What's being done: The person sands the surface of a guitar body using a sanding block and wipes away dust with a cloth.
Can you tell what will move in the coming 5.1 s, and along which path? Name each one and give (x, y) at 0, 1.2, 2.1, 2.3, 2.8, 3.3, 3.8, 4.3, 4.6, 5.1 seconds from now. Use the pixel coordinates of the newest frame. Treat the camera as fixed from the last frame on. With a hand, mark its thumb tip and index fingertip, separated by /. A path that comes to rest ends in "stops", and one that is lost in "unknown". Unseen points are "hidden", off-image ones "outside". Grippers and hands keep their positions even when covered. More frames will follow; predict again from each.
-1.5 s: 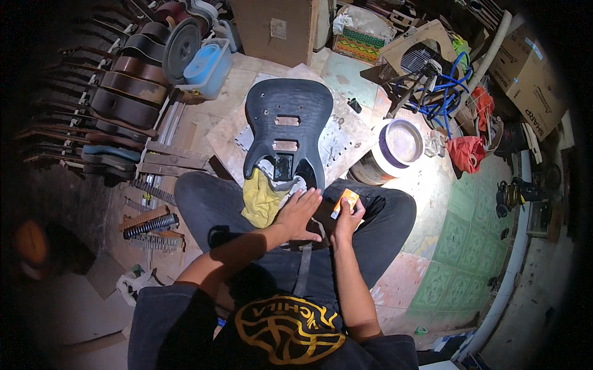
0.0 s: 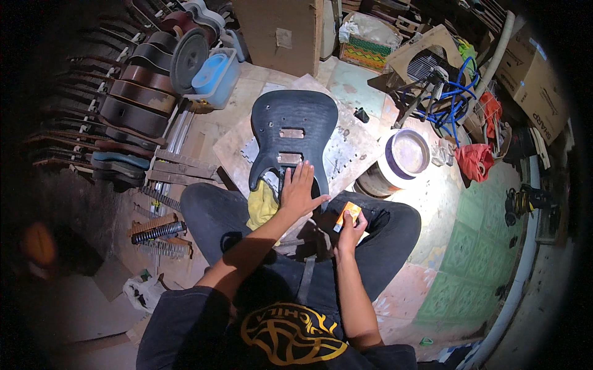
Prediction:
dark electric guitar body: (293, 136) (295, 137) (303, 140) (302, 139) (304, 140) (310, 145) (305, 142) (277, 147) (284, 149) (286, 151)
sanding block with orange sandpaper: (347, 216) (350, 215) (376, 205) (394, 197) (408, 182) (412, 160) (411, 159) (404, 146) (357, 148) (343, 140)
left hand: (329, 199)/(310, 166) (245, 170)/(236, 169) (289, 178)/(269, 178) (291, 181)/(271, 180) (287, 146)/(276, 128) (295, 148)/(298, 104) (290, 144)/(296, 99) (262, 151)/(238, 117) (272, 156)/(239, 134) (295, 145)/(268, 125)
right hand: (348, 211)/(357, 210) (351, 210)/(359, 210) (383, 202)/(381, 195) (406, 195)/(397, 185) (414, 179)/(410, 172) (408, 165)/(418, 155) (407, 162)/(417, 152) (395, 145)/(409, 141) (356, 151)/(368, 141) (349, 150)/(351, 134)

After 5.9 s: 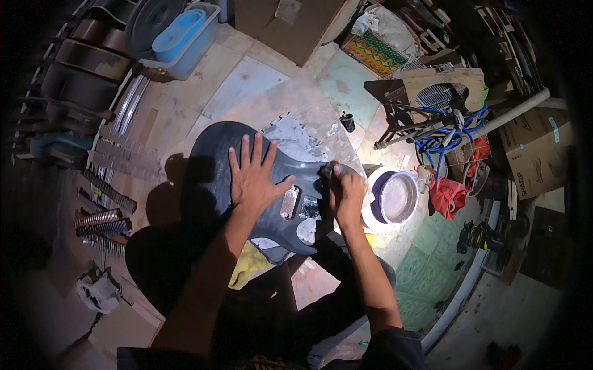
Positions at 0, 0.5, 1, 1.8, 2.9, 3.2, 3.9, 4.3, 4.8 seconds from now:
sanding block with orange sandpaper: (331, 174) (326, 189) (323, 190) (313, 177) (333, 180) (332, 177) (346, 179) (339, 181) (341, 176)
left hand: (286, 175)/(270, 140) (299, 173)/(285, 154) (298, 172)/(283, 152) stops
right hand: (330, 193)/(332, 172) (327, 200)/(325, 183) (327, 203)/(323, 186) (321, 192)/(318, 172) (335, 191)/(347, 174) (335, 188)/(348, 174) (337, 186)/(355, 172) (339, 190)/(353, 175) (338, 188)/(350, 170)

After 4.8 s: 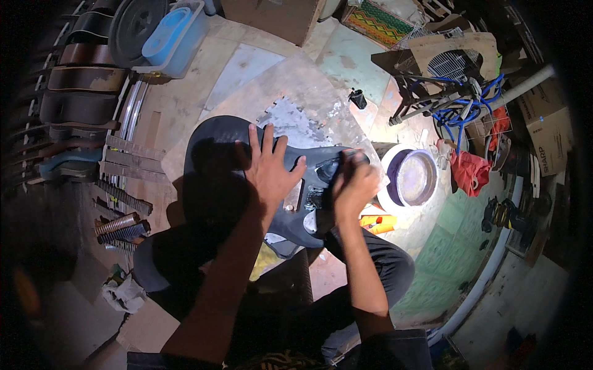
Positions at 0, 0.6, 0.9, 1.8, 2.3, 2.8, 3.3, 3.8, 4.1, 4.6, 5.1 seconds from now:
sanding block with orange sandpaper: (351, 160) (330, 168) (331, 174) (325, 174) (342, 165) (343, 164) (356, 160) (365, 158) (353, 155) (327, 155) (324, 168)
right hand: (349, 173)/(360, 154) (334, 181)/(334, 159) (336, 187)/(331, 165) (329, 184)/(324, 165) (346, 179)/(355, 161) (347, 174)/(358, 156) (347, 173)/(359, 156) (352, 169)/(364, 151) (348, 170)/(356, 149) (334, 174)/(331, 153) (328, 181)/(323, 165)

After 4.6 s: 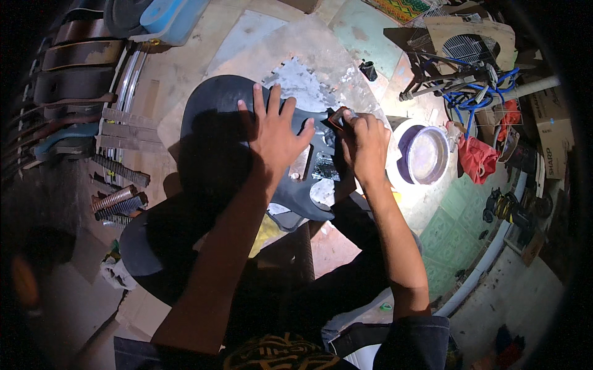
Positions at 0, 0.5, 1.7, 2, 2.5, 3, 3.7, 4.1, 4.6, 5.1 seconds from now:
dark electric guitar body: (261, 148) (264, 148) (264, 147) (267, 146) (268, 147) (266, 148) (267, 129) (261, 132) stops
sanding block with orange sandpaper: (339, 121) (335, 135) (385, 133) (380, 133) (381, 130) (357, 129) (339, 160) (395, 204) (408, 196) (408, 204)
yellow and grey cloth: (268, 232) (268, 232) (268, 232) (268, 232) (268, 232) (268, 232) (268, 232) (268, 232) (262, 236) (329, 159)
left hand: (308, 122)/(291, 100) (309, 122)/(293, 100) (306, 118)/(293, 99) (306, 119)/(292, 100) (304, 120)/(291, 101) (304, 120)/(290, 101) (293, 113)/(277, 92) (251, 212)/(241, 189) (234, 202)/(231, 189) (316, 143)/(320, 115)
right hand: (346, 142)/(345, 119) (339, 150)/(336, 131) (372, 144)/(383, 129) (373, 143)/(385, 128) (365, 141)/(375, 120) (358, 142)/(364, 122) (336, 171)/(343, 145) (387, 209)/(409, 195) (404, 197)/(418, 188) (412, 202)/(419, 190)

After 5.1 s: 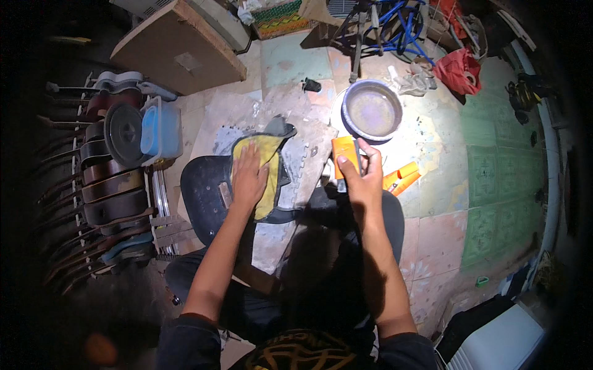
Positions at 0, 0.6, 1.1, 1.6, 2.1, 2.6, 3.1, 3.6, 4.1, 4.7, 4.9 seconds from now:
sanding block with orange sandpaper: (346, 161) (327, 153) (330, 150) (324, 148) (316, 146) (321, 147) (331, 159) (320, 153) (319, 147) (310, 152) (315, 152)
yellow and grey cloth: (259, 171) (295, 136) (299, 126) (276, 148) (270, 151) (254, 176) (196, 182) (202, 194) stops
left hand: (266, 167)/(258, 148) (294, 133)/(289, 119) (295, 113)/(290, 109) (270, 160)/(269, 134) (261, 162)/(263, 146) (249, 165)/(244, 155) (220, 178)/(191, 175) (277, 118)/(262, 101) (251, 132)/(237, 118) (284, 136)/(277, 113) (296, 121)/(288, 99)
right hand: (339, 156)/(354, 142) (322, 162)/(342, 144) (321, 156)/(339, 142) (316, 155)/(336, 137) (309, 153)/(330, 136) (312, 150)/(331, 134) (327, 156)/(340, 142) (311, 162)/(330, 140) (312, 152)/(331, 138) (304, 156)/(324, 140) (308, 158)/(327, 141)

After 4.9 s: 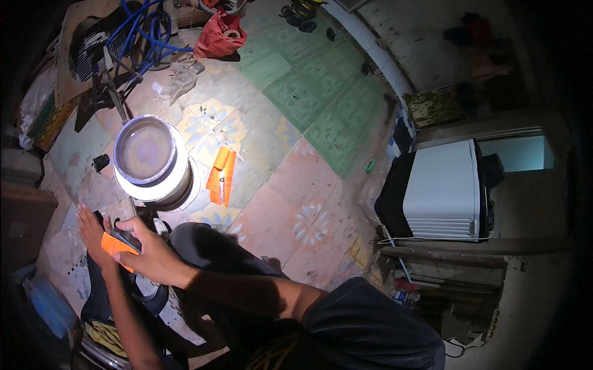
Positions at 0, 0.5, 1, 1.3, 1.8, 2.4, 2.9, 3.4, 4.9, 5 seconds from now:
sanding block with orange sandpaper: (120, 245) (119, 238) (118, 246) (112, 250) (129, 240) (135, 227) (144, 221) (142, 222) (168, 306) (169, 305)
left hand: (102, 217)/(83, 206) (114, 273)/(93, 262) (109, 248)/(86, 231) (103, 223)/(83, 209) (142, 278)/(122, 271) (142, 289)/(115, 287) (134, 213)/(98, 218) (113, 242)/(90, 251) (159, 312)/(155, 302) (159, 311)/(156, 303)
right hand: (119, 256)/(120, 226) (119, 249)/(121, 218) (118, 258)/(119, 228) (121, 258)/(118, 227) (124, 244)/(126, 217) (130, 226)/(127, 208) (137, 216)/(137, 202) (137, 217)/(135, 201) (165, 310)/(158, 292) (164, 310)/(158, 292)

